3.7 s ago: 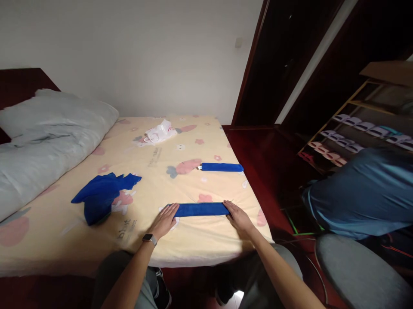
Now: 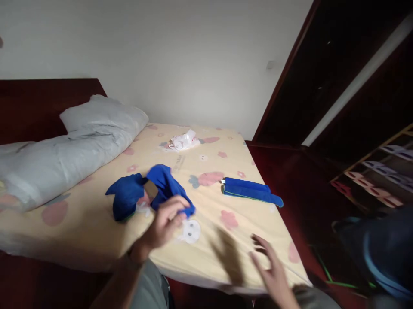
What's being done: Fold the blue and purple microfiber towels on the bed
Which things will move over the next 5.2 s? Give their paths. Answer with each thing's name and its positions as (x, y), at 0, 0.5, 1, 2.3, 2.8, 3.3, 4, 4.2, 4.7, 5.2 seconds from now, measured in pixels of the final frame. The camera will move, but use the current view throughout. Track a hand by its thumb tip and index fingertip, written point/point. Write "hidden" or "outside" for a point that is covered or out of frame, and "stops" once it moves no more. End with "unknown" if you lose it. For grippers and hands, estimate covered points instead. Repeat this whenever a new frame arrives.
blue microfiber towel with white tag: (168, 189) outside outside outside outside (222, 239) (224, 230) (224, 231) (226, 235) (219, 235)
left hand: (186, 211)/(191, 213) (204, 306)/(208, 300) outside/(198, 295) outside (164, 233)/(163, 226) (176, 196)/(177, 196) (155, 239)/(152, 240) (151, 242)/(151, 245) (179, 248)/(179, 243) (309, 282)/(307, 274)
right hand: (254, 256)/(255, 240) outside outside unknown

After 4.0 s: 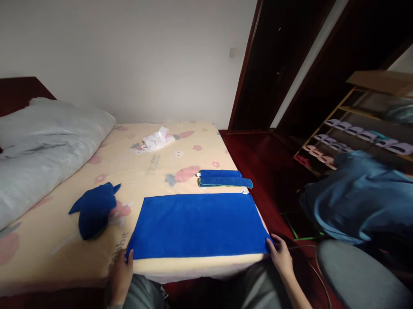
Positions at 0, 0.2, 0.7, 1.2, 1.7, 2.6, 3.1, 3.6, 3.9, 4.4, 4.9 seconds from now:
blue microfiber towel with white tag: (199, 225) (199, 225) (200, 228) (194, 231) (194, 229) (166, 240) (164, 241) (155, 249) (175, 269) outside (213, 304)
left hand: (130, 251)/(129, 253) (126, 256)/(127, 258) (155, 255)/(156, 249) (273, 250)/(272, 244) (252, 253)/(253, 258) (125, 267)/(128, 270) (128, 265)/(131, 271) (108, 272)/(112, 267) (97, 283)/(95, 279) (110, 308)/(97, 308) (125, 294)/(107, 305)
right hand: (269, 239)/(272, 236) (273, 237)/(273, 235) (275, 245)/(271, 241) (265, 210)/(261, 210) (244, 193)/(243, 192) (149, 203)/(148, 204) (146, 207)/(143, 208) (179, 203)/(183, 200) (234, 237)/(240, 231) (297, 296)/(297, 293) (301, 299)/outside

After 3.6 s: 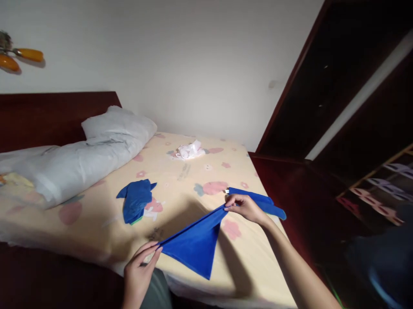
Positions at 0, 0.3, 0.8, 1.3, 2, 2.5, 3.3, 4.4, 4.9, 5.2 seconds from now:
blue microfiber towel with white tag: (199, 243) (232, 260) outside (264, 306) (231, 245) (233, 247) (244, 246) (226, 237) (226, 245) (225, 242)
left hand: (159, 250)/(159, 247) (167, 250)/(164, 247) (185, 270)/(174, 267) (184, 268)/(170, 272) (207, 244)/(204, 244) (203, 268)/(198, 269) (205, 232)/(203, 228) (193, 268)/(194, 264) (191, 274)/(196, 271) (194, 268)/(194, 263)
right hand: (225, 208)/(227, 207) (292, 249)/(296, 246) outside outside (262, 246)/(261, 246) (273, 289)/(272, 295) (295, 261)/(288, 248) (267, 279)/(259, 272) (269, 291)/(259, 281) (267, 294)/(259, 280)

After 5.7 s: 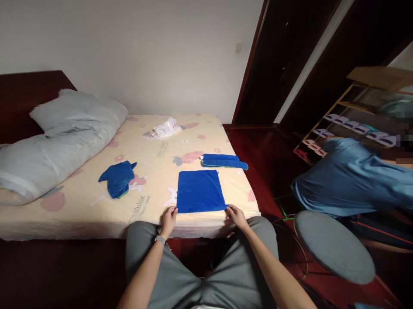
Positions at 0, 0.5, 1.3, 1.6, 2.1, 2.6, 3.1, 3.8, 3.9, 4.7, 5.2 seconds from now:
blue microfiber towel with white tag: (200, 191) (200, 192) (200, 193) (200, 193) (200, 192) (200, 193) (199, 193) (200, 199) (200, 200) (200, 196) (200, 196)
left hand: (177, 209)/(177, 208) (176, 208)/(176, 208) (176, 208)/(177, 208) (177, 210)/(177, 209) (193, 220)/(196, 209) (185, 225)/(186, 210) (178, 216)/(182, 210) (176, 222)/(180, 217) (176, 220)/(180, 213) (176, 211)/(176, 205) (177, 210)/(177, 206)
right hand: (227, 207)/(224, 207) (226, 205)/(224, 206) (225, 206)/(225, 209) (225, 207)/(225, 208) (211, 215)/(207, 206) (214, 219)/(212, 207) (227, 214)/(220, 205) (229, 220)/(222, 213) (229, 220)/(222, 211) (226, 206)/(224, 205) (228, 207)/(224, 208)

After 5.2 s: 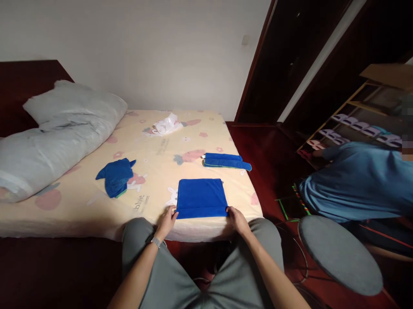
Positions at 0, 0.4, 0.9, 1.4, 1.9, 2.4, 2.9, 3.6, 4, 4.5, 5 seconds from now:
left hand: (177, 212)/(177, 208) (187, 221)/(192, 214) (196, 228)/(200, 213) (178, 217)/(185, 210) (178, 211)/(180, 206) (177, 215)/(181, 209) (177, 207)/(177, 203) (178, 208)/(180, 202) (178, 209)/(180, 203) (189, 218)/(193, 206) (177, 211)/(183, 202)
right hand: (230, 211)/(226, 211) (228, 213)/(225, 212) (201, 226)/(199, 211) (226, 218)/(219, 208) (227, 213)/(223, 205) (230, 211)/(225, 205) (229, 206)/(227, 201) (229, 205)/(227, 200) (228, 205)/(226, 201) (217, 216)/(214, 203) (227, 211)/(221, 201)

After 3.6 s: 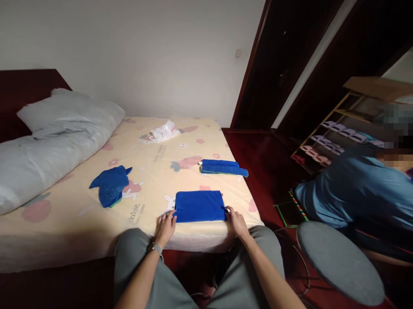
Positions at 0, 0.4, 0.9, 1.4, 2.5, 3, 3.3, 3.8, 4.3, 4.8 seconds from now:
blue microfiber towel with white tag: (199, 206) (199, 205) (199, 205) (199, 204) (198, 200) (200, 198) (199, 198) (199, 198) (199, 199) (199, 193)
left hand: (175, 217)/(177, 211) (175, 218)/(177, 212) (187, 227)/(190, 214) (174, 220)/(180, 211) (176, 205)/(174, 200) (198, 215)/(202, 203) (191, 214)/(193, 201) (200, 208)/(203, 196) (176, 207)/(181, 198) (177, 194)/(177, 197)
right hand: (227, 213)/(225, 208) (226, 213)/(224, 209) (215, 225)/(212, 211) (225, 219)/(219, 209) (225, 204)/(222, 201) (208, 212)/(205, 199) (215, 211)/(212, 199) (200, 212)/(198, 199) (222, 207)/(217, 196) (222, 193)/(220, 193)

